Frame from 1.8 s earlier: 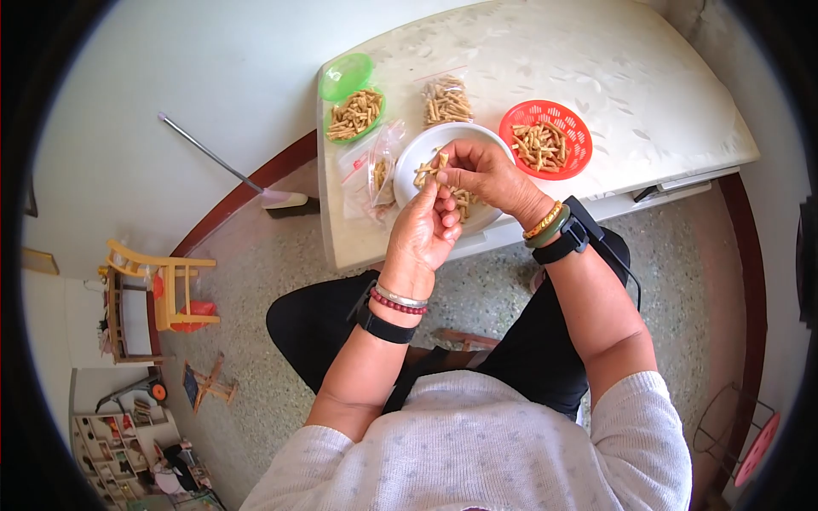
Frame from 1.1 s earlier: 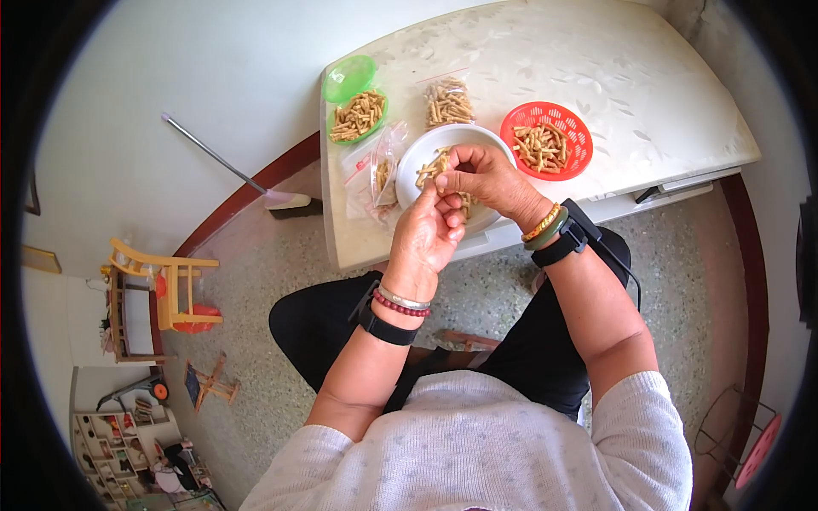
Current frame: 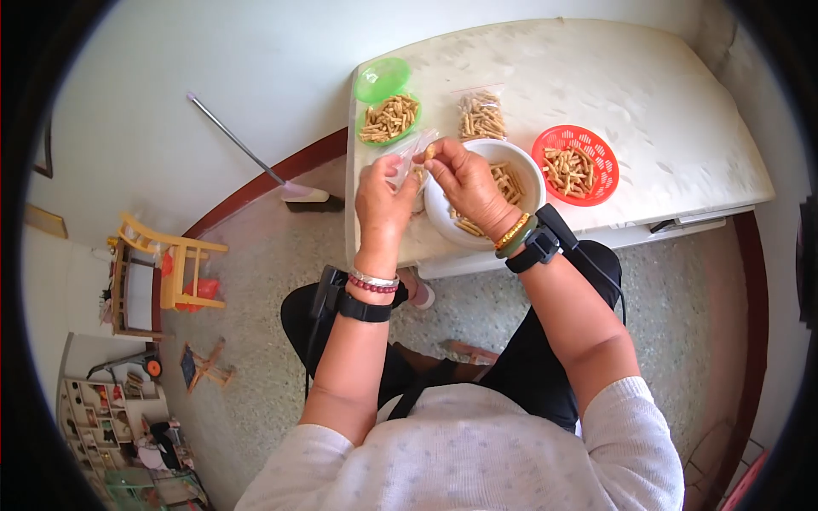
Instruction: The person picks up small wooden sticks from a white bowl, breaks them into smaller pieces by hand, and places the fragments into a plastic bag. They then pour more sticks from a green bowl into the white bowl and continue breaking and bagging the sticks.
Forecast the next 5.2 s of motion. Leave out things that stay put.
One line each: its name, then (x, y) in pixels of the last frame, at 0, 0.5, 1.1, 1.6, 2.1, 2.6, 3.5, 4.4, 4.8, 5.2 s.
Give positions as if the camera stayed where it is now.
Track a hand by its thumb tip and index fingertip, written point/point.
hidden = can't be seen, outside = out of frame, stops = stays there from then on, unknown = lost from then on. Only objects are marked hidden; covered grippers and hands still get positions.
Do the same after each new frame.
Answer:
small wooden stick: (429, 152) (410, 176) hidden hidden hidden hidden hidden hidden hidden hidden
small wooden stick: hidden hidden hidden hidden (469, 182) (471, 178) (451, 239) (447, 211) (455, 214) (465, 221)
left hand: (407, 171)/(392, 156) (397, 168)/(396, 162) (461, 195)/(462, 179) (489, 219)/(494, 214) (457, 175)/(457, 172) (456, 184)/(453, 177) (431, 238)/(434, 240) (437, 216)/(444, 214) (442, 218)/(448, 208) (457, 229)/(464, 214)
right hand: (431, 158)/(433, 157) (426, 180)/(425, 173) (526, 126)/(520, 117) (523, 137)/(521, 129) (518, 144)/(516, 136) (493, 176)/(487, 168) (620, 276)/(613, 279) (632, 287)/(622, 288) (633, 293)/(624, 294) (632, 298)/(623, 297)

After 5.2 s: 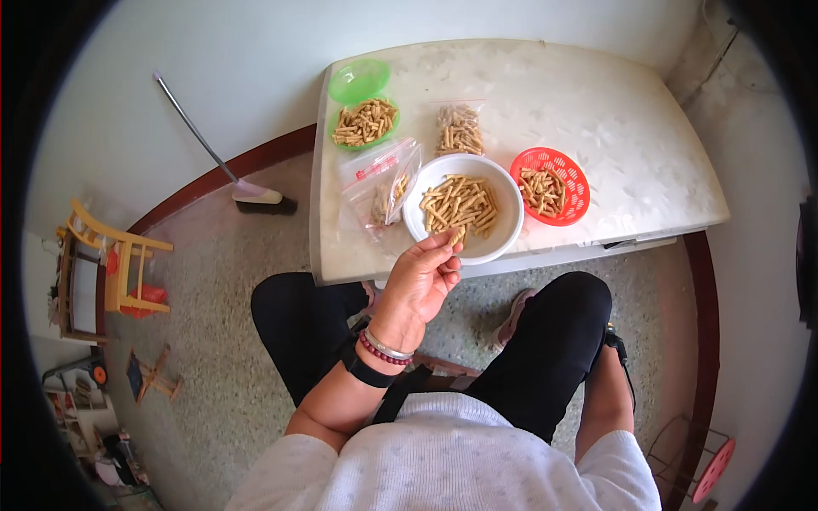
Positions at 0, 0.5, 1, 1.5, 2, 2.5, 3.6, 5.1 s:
open clear zip bag: (391, 195) (391, 195) (391, 195) (391, 195) (391, 195) (391, 195) (391, 195) (376, 184)
small wooden stick: (456, 238) (454, 243) (450, 244) (441, 255) (442, 280) (442, 275) (453, 206) hidden
left hand: (449, 245)/(455, 230) (444, 249)/(454, 239) (437, 255)/(443, 237) (436, 266)/(436, 244) (433, 287)/(425, 250) (419, 285)/(423, 268) (391, 211)/(377, 201) (363, 163)/(365, 174)
right hand: (593, 309)/(583, 308) (590, 313)/(580, 311) (589, 313)/(580, 311) (603, 290)/(597, 286) (489, 287)/(482, 274) (454, 277)/(445, 263) (461, 215)/(463, 208) (457, 147)/(457, 145)

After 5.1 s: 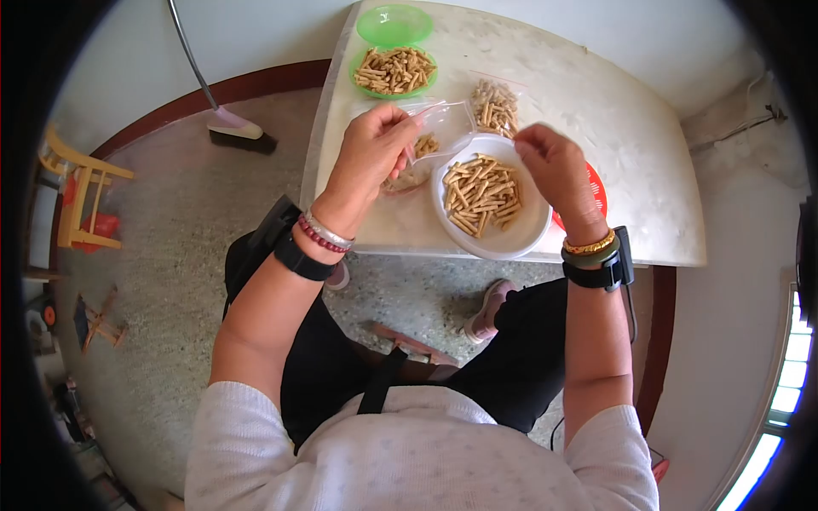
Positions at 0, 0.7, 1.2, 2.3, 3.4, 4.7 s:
open clear zip bag: (419, 147) (434, 145) (434, 145) (445, 145) (448, 147) (421, 160)
small wooden stick: hidden hidden (513, 192) (476, 144) hidden hidden
left hand: (420, 119)/(417, 133) (452, 167)/(448, 161) (485, 176)/(505, 209) (446, 145)/(445, 118) (449, 141)/(456, 122) (499, 203)/(498, 230)
right hand: (528, 137)/(525, 133) (483, 163)/(484, 164) (530, 190)/(523, 179) (490, 157)/(494, 150) (500, 172)/(489, 166) (509, 217)/(511, 199)

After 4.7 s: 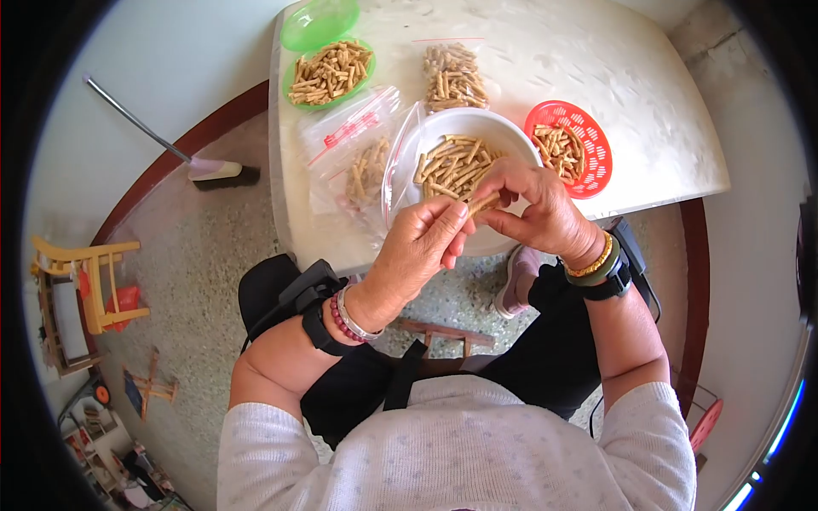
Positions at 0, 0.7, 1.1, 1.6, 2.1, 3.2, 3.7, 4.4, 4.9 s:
small wooden stick: (482, 203) (478, 192) (403, 151) hidden hidden hidden hidden hidden hidden
small wooden stick: hidden hidden hidden hidden hidden (460, 182) (456, 184) (395, 148) hidden
left hand: (464, 206)/(472, 235) (468, 213)/(469, 221) (475, 232)/(477, 234) (466, 227)/(471, 230) (451, 206)/(456, 188) (436, 180)/(442, 179) (441, 185)/(442, 177) (449, 202)/(454, 193) (446, 196)/(448, 181)
right hand: (483, 217)/(479, 196) (489, 188)/(491, 178) (421, 155)/(415, 141) (418, 133)/(395, 111) (491, 174)/(486, 172) (473, 187)/(471, 164) (478, 188)/(476, 174) (419, 149)/(418, 133) (405, 131)/(399, 102)

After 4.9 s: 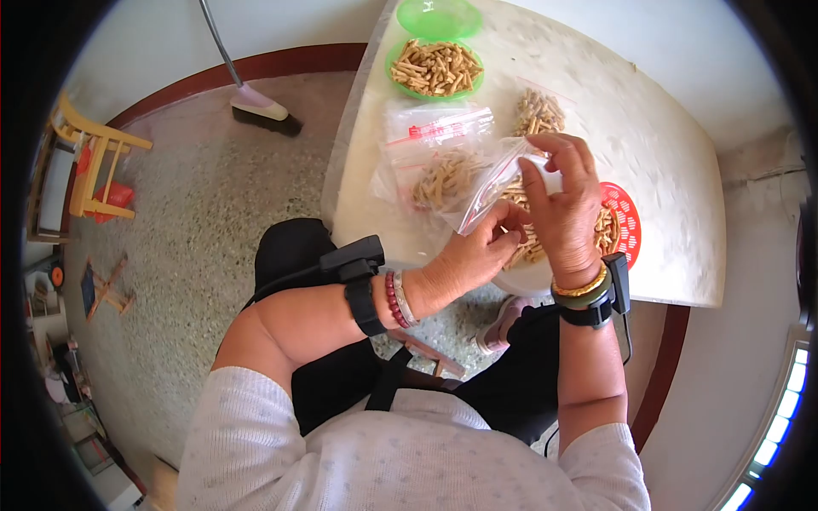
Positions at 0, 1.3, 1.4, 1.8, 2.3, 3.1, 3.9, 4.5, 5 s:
open clear zip bag: (458, 181) (458, 181) (458, 181) (458, 181) (458, 181) (479, 183) (466, 173) (507, 166) (461, 183)
small wooden stick: hidden (546, 203) (551, 209) (538, 236) (539, 230) (557, 177) hidden hidden hidden
left hand: (522, 234)/(526, 222) (515, 222)/(525, 207) (519, 220)/(526, 209) (530, 219)/(531, 217) (523, 219)/(528, 213) (490, 188)/(480, 156) (466, 146)/(462, 143) (512, 193)/(512, 184) (522, 362)/(536, 358)
right hand: (524, 166)/(534, 141) (551, 212)/(544, 205) (556, 216)/(547, 208) (544, 230)/(534, 225) (551, 236)/(546, 222) (563, 185)/(561, 169) (504, 165)/(500, 150) (529, 223)/(524, 217) (522, 225)/(517, 219)

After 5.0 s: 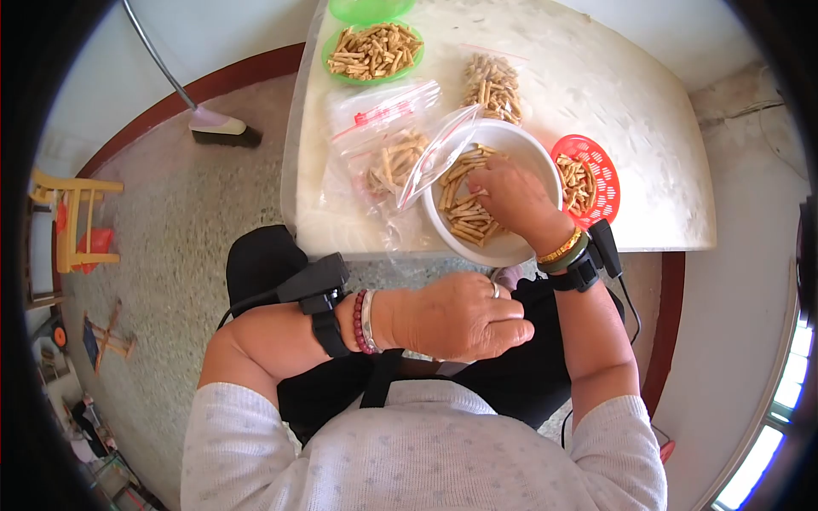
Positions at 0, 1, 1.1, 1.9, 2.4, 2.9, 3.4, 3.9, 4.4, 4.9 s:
small wooden stick: hidden (506, 189) (502, 195) (478, 165) (478, 173) (530, 233) (504, 183) (542, 224) (542, 260) (525, 224)
left hand: (502, 337)/(516, 331) (483, 179)/(495, 196) (484, 178)/(495, 195) (469, 176)/(473, 172) (472, 181)/(472, 176) (508, 229)/(512, 219) (494, 194)/(507, 197) (538, 245)/(537, 218) (521, 267)/(522, 264) (425, 176)/(413, 157)
right hand: (486, 193)/(480, 187) (518, 191)/(520, 182) (514, 196)/(515, 187) (503, 181)/(498, 181) (495, 198)/(492, 191) (492, 198)/(493, 184) (528, 168)/(497, 154) (568, 202)/(558, 208) (564, 262)/(537, 247) (545, 214)/(530, 202)

